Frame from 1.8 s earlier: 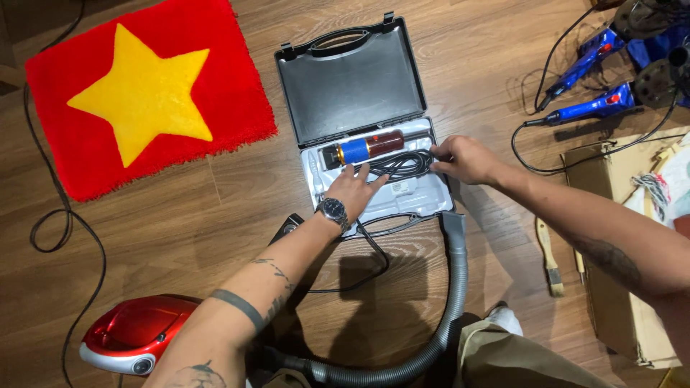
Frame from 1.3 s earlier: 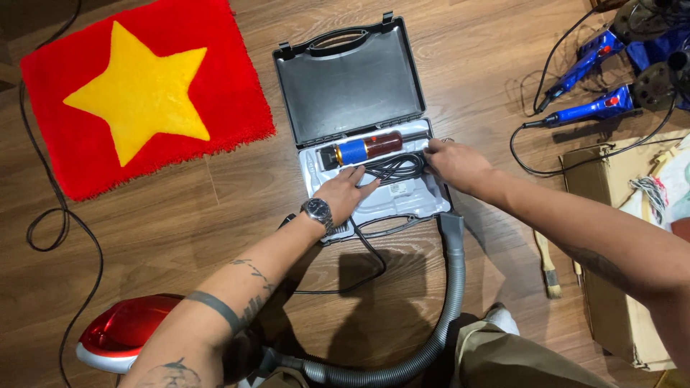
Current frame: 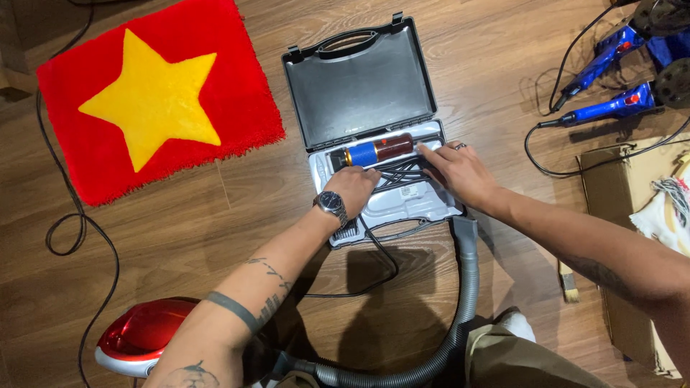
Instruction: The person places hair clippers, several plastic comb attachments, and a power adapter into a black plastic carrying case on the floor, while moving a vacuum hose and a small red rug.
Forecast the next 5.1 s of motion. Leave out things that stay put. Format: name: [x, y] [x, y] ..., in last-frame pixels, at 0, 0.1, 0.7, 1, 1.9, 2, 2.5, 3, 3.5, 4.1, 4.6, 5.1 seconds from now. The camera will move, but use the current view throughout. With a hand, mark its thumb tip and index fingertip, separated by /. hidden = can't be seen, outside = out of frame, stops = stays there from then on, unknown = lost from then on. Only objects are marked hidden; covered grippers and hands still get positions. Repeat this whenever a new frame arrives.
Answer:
black power adapter: [296, 233] [296, 233] [296, 233] [296, 233] [296, 233] [296, 233] [296, 233] [310, 255] [341, 310] [452, 220] [449, 216] [467, 206]
left hand: [366, 182]/[376, 175] [366, 179]/[376, 176] [387, 215]/[376, 184] [395, 192]/[374, 184] [388, 196]/[372, 189] [384, 192]/[371, 190] [382, 205]/[382, 193] [363, 195]/[357, 197] [360, 197]/[357, 195] [360, 196]/[361, 181] [358, 194]/[360, 179] [372, 191]/[363, 185]
right hand: [427, 170]/[420, 150] [431, 175]/[425, 168] [438, 199]/[428, 162] [445, 194]/[433, 152] [456, 194]/[447, 183] [453, 196]/[449, 183] [438, 174]/[449, 177] [332, 274]/[326, 251] [359, 313]/[344, 307] [469, 205]/[439, 202] [457, 225]/[432, 206] [459, 188]/[439, 181]

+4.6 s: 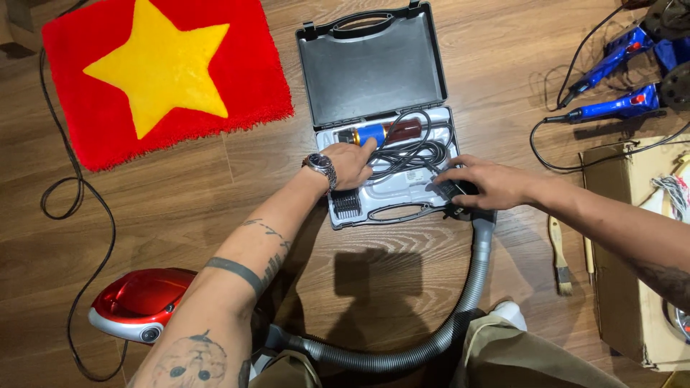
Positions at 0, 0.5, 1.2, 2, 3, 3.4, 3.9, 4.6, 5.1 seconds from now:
black coiled power cord: [410, 156] [409, 157] [408, 157] [405, 158] [408, 157] [406, 158] [394, 163] stops
black power adapter: [453, 189] [471, 179] [450, 185] [453, 161] [438, 188] [431, 190] stops
left hand: [362, 168]/[365, 153] [377, 163]/[367, 159] [373, 167]/[372, 158] [368, 165]/[371, 163] [367, 155]/[364, 154] [366, 156]/[364, 155] [366, 157]/[366, 157] [351, 165]/[376, 153] [348, 167]/[364, 171]
right hand: [459, 202]/[434, 183] [463, 165]/[443, 158] [459, 178]/[450, 173] [459, 175]/[456, 146] [445, 200]/[441, 178] [451, 197]/[436, 178] [415, 157]/[396, 146] [420, 161]/[405, 156] [417, 178]/[410, 156]

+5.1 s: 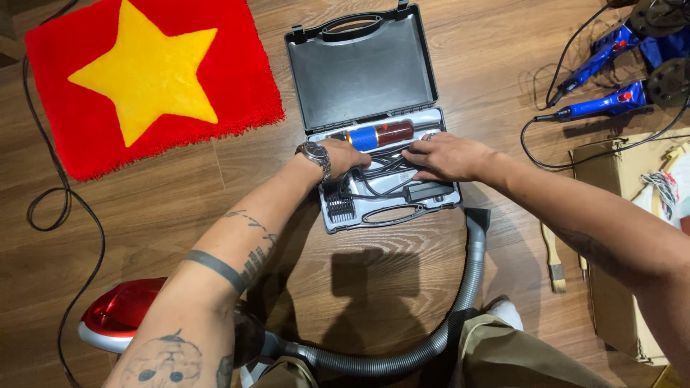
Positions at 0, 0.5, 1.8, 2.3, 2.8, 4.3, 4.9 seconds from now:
black coiled power cord: [387, 165] [382, 163] [400, 159] [396, 160] [389, 163] [387, 158] [382, 160]
left hand: [344, 167]/[361, 172] [351, 163]/[336, 169] [389, 187]/[390, 151] [377, 181]/[382, 167] [369, 195]/[373, 183] [373, 165]/[367, 163] [371, 177]/[360, 171]
right hand: [414, 177]/[406, 155] [410, 171]/[406, 155] [415, 173]/[400, 148] [414, 174]/[396, 143] [412, 179]/[393, 158] [409, 153]/[411, 146] [399, 155]/[398, 152]

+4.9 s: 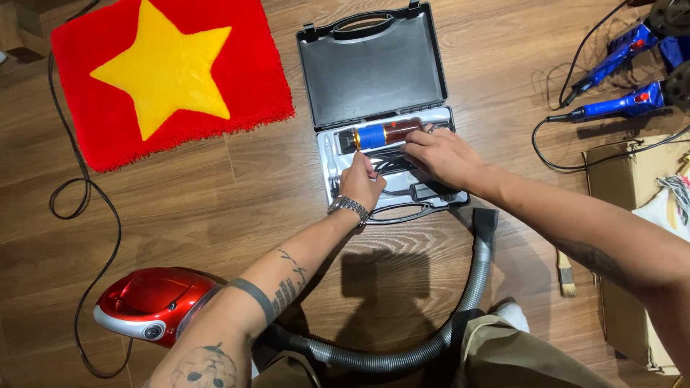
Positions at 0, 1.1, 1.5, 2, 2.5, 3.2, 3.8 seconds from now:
left hand: [380, 179]/[369, 172] [372, 181]/[372, 180] [371, 187]/[366, 182] [375, 188]/[385, 175] [376, 188]/[370, 183] [368, 189]/[394, 172] [360, 191]/[392, 171]
right hand: [409, 158]/[407, 154] [410, 171]/[415, 167] [413, 169]/[414, 167] [409, 172]/[407, 153] [408, 178]/[408, 173] [416, 172]/[412, 161] [441, 83]/[442, 72]

